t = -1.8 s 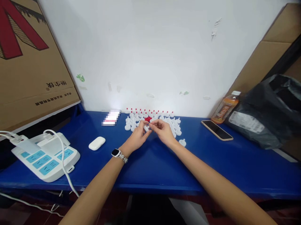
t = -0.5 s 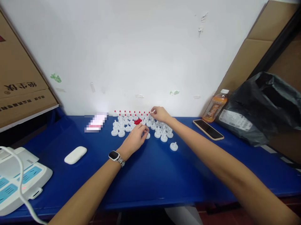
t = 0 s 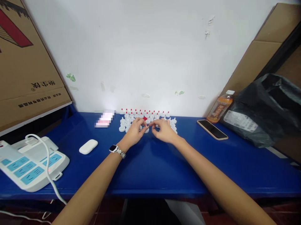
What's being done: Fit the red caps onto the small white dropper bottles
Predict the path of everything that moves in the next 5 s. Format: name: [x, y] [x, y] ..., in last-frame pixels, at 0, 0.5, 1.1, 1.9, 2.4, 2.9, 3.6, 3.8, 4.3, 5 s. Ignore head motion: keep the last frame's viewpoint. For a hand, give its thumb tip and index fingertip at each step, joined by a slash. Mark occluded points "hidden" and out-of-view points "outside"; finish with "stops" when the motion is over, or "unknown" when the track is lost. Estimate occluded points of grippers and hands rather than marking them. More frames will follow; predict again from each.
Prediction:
white dropper nozzle: [146, 129] [139, 129] [139, 131] [143, 133] [144, 136] [144, 133] [144, 135] [144, 136] [142, 133] [137, 131]
small red cap: hidden hidden [144, 119] [149, 127] [146, 131] [146, 128] [147, 131] [148, 133] [146, 133] [146, 136]
left hand: [148, 127]/[147, 128] [143, 130]/[144, 131] [145, 133]/[145, 131] [150, 135]/[150, 133] [150, 138]/[150, 134] [151, 135]/[150, 133] [151, 137]/[152, 134] [151, 139]/[153, 135] [150, 134]/[151, 135] [140, 134]/[141, 131]
right hand: [153, 130]/[149, 128] [143, 121]/[143, 120] [145, 120]/[145, 120] [149, 126]/[150, 126] [145, 130]/[147, 133] [145, 128]/[146, 129] [147, 134]/[146, 133] [149, 136]/[147, 135] stops

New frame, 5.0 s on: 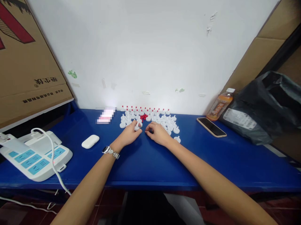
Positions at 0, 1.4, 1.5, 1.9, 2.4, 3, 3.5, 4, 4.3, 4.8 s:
white dropper nozzle: [137, 127] [141, 130] [141, 130] [141, 130] [141, 130] [142, 129] [143, 130] [150, 129] [167, 115] [161, 114]
small red cap: [146, 132] hidden hidden hidden [152, 134] [143, 123] [143, 124] [150, 124] [166, 108] [161, 109]
left hand: [140, 130]/[141, 127] [144, 133]/[144, 130] [144, 133]/[144, 130] [144, 133]/[144, 130] [144, 133]/[145, 131] [148, 131]/[146, 128] [149, 132]/[147, 127] [153, 131]/[152, 120] [154, 126]/[155, 120] [150, 125]/[151, 122]
right hand: [147, 132]/[146, 132] [150, 138]/[153, 136] [151, 139]/[152, 138] [150, 131]/[152, 133] [153, 135]/[153, 136] [144, 123]/[143, 123] [145, 124]/[145, 128] [150, 123]/[153, 125] [165, 109]/[167, 110] [163, 110]/[162, 111]

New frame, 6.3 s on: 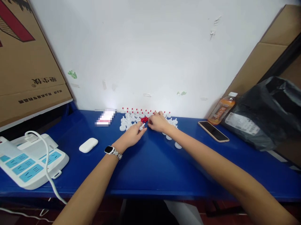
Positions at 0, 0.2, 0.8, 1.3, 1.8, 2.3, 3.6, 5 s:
white dropper nozzle: [142, 127] [144, 127] [147, 129] [149, 130] [155, 129] stops
white dropper nozzle: hidden hidden hidden hidden hidden [141, 126] [143, 127] [148, 131]
small red cap: [149, 122] [148, 121] [148, 124] [150, 126] [155, 125] stops
small red cap: hidden hidden hidden hidden hidden hidden [148, 119] [149, 125]
left hand: [147, 128]/[143, 131] [149, 129]/[146, 131] [152, 131]/[149, 133] [154, 132]/[151, 132] [149, 132]/[147, 132] [147, 130]/[145, 131] [149, 130]/[145, 131] [153, 132]/[152, 127]
right hand: [149, 124]/[150, 125] [148, 121]/[148, 121] [150, 123]/[151, 128] [150, 125]/[153, 128] [155, 124]/[156, 124] [153, 115]/[152, 116] [148, 120]/[148, 121] [151, 124]/[153, 127]

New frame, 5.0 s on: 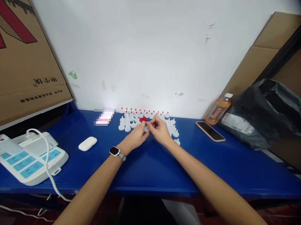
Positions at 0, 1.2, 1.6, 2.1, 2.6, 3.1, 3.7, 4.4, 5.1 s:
white dropper nozzle: [146, 129] [142, 128] [154, 127] [154, 128] [154, 128] hidden hidden hidden hidden
white dropper nozzle: hidden hidden [134, 126] [135, 126] [136, 129] [138, 129] [140, 131] [142, 126] [144, 133]
small red cap: hidden hidden hidden hidden [144, 119] [143, 122] [142, 125] [140, 124] [145, 129]
left hand: [150, 131]/[150, 126] [144, 123]/[143, 124] [141, 126]/[140, 123] [142, 128]/[140, 129] [141, 132]/[140, 133] [143, 133]/[142, 132] [147, 131]/[146, 129] [147, 128]/[143, 124] [133, 123]/[132, 120]
right hand: [148, 123]/[151, 126] [142, 131]/[143, 129] [150, 123]/[148, 124] [144, 121]/[144, 121] [145, 121]/[144, 122] [142, 123]/[143, 125] [143, 123]/[144, 127] [140, 127]/[142, 129] [146, 128]/[145, 130]

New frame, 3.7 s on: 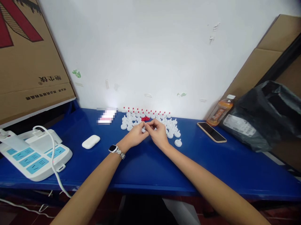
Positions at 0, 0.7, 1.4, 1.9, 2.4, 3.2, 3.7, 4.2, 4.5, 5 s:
white dropper nozzle: hidden hidden hidden [139, 125] [138, 123] [139, 128] [144, 128] [144, 128] [148, 126] [152, 129]
small red cap: hidden hidden hidden hidden hidden [143, 119] [144, 123] [145, 123] [150, 123] hidden
left hand: [150, 130]/[149, 129] [149, 128]/[146, 124] [135, 122]/[135, 120] [140, 121]/[139, 123] [137, 117]/[139, 123] [146, 129]/[142, 131] [148, 131]/[145, 128] [149, 130]/[146, 124] [142, 128]/[143, 121] [140, 121]/[138, 121]
right hand: [146, 123]/[147, 126] [143, 127]/[145, 129] [148, 128]/[148, 130] [152, 121]/[151, 123] [144, 122]/[145, 123] [144, 120]/[144, 120] [144, 122]/[145, 124] [145, 122]/[147, 124] [150, 124]/[152, 124] [149, 129]/[149, 129]

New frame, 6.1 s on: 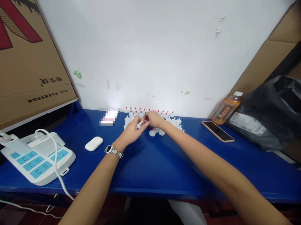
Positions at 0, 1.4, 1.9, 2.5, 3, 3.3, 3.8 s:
white dropper nozzle: [140, 125] [145, 127] [146, 121] [149, 128] stops
small red cap: [145, 118] [148, 122] [148, 118] [150, 124] [150, 124] [150, 124] hidden
left hand: [146, 124]/[143, 124] [150, 129]/[149, 121] [139, 125]/[141, 122] [143, 116]/[142, 117] [140, 116]/[140, 117] [141, 117]/[142, 121] [139, 126]/[142, 121]
right hand: [145, 121]/[145, 122] [152, 122]/[148, 128] [148, 120]/[149, 121] [151, 122]/[152, 123] [152, 121]/[151, 121] [147, 122]/[147, 122] [145, 124]/[145, 125]

